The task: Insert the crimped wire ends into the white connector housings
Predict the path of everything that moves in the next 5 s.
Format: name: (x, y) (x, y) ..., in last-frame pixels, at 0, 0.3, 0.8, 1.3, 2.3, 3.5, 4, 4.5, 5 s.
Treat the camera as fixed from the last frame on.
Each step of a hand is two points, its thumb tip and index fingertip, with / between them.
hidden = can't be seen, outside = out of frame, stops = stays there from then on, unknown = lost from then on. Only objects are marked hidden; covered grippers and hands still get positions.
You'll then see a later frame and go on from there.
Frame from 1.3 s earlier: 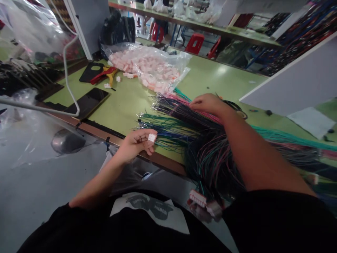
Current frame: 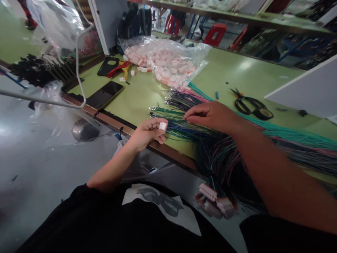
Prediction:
pink crimped wire: (203, 117) (195, 124) (194, 126) (195, 126) (196, 127) (192, 126) (189, 129) hidden hidden
gray crimped wire: hidden hidden hidden hidden (218, 106) (222, 99) (180, 120) (171, 125) (174, 127)
right hand: (185, 119)/(184, 120) (177, 123)/(175, 126) (178, 125)/(176, 128) (175, 124)/(173, 129) (219, 105)/(216, 107) (224, 101)/(220, 101) (177, 123)/(175, 124) (173, 125)/(166, 126) (174, 127)/(172, 132)

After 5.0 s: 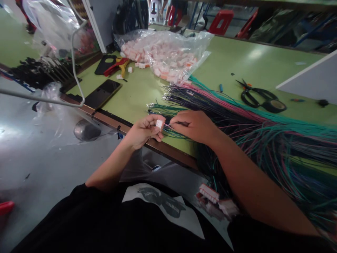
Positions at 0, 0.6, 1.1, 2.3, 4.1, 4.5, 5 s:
gray crimped wire: (172, 124) (171, 124) (170, 125) (182, 140) (183, 140) (181, 141) (178, 139)
dark crimped wire: hidden hidden hidden (238, 105) outside outside (180, 120)
left hand: (163, 129)/(164, 120) (165, 129)/(164, 121) (167, 130)/(169, 123) (167, 133)/(169, 126) (167, 132)/(169, 126) (168, 131)/(169, 125) (167, 128)/(167, 123)
right hand: (172, 124)/(170, 129) (173, 124)/(172, 130) (170, 126)/(171, 131) (237, 107)/(235, 111) (262, 92)/(262, 90) outside/(336, 55) (176, 124)/(172, 117)

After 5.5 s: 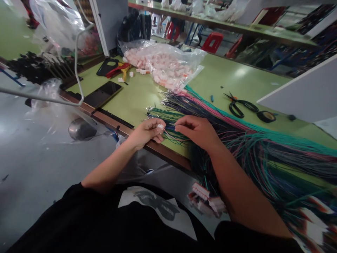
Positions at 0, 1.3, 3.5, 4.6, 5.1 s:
white connector housing: (161, 127) (162, 128) (208, 96) (223, 97) (225, 96)
dark crimped wire: (174, 126) (169, 130) (202, 126) hidden hidden
black tape roll: (266, 116) (266, 116) hidden (218, 114) (219, 115)
left hand: (165, 129)/(164, 127) (169, 130)/(166, 128) (205, 109)/(208, 114) (206, 116)/(209, 113) (208, 112)/(209, 114)

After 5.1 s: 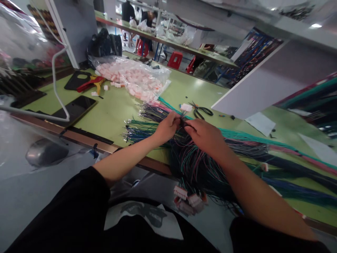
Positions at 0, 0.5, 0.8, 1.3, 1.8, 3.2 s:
white connector housing: (186, 108) (190, 109) (190, 109) (193, 110) (191, 114) (175, 107)
black tape roll: (185, 123) (180, 112) (174, 113) (175, 113) (183, 130) hidden
left hand: (177, 120)/(177, 122) (180, 119)/(176, 121) (184, 120)/(178, 123) (183, 122)/(183, 119) (182, 127)/(180, 122) (171, 118)/(170, 119)
right hand: (186, 126)/(183, 127) (185, 118)/(180, 124) (179, 120)/(176, 119) (183, 116)/(183, 116) unknown

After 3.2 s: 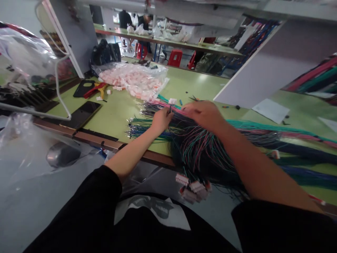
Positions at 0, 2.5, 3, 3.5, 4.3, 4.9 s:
white connector housing: (172, 102) (156, 94) hidden hidden hidden hidden
right hand: (184, 111)/(179, 114) (155, 141)/(154, 144) (155, 142)/(151, 144) stops

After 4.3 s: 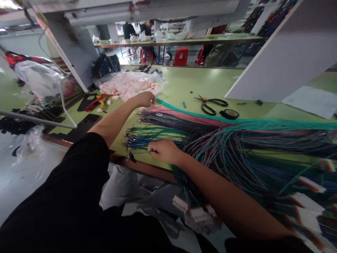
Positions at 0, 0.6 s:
left hand: (150, 108)/(152, 105) (150, 116)/(148, 108)

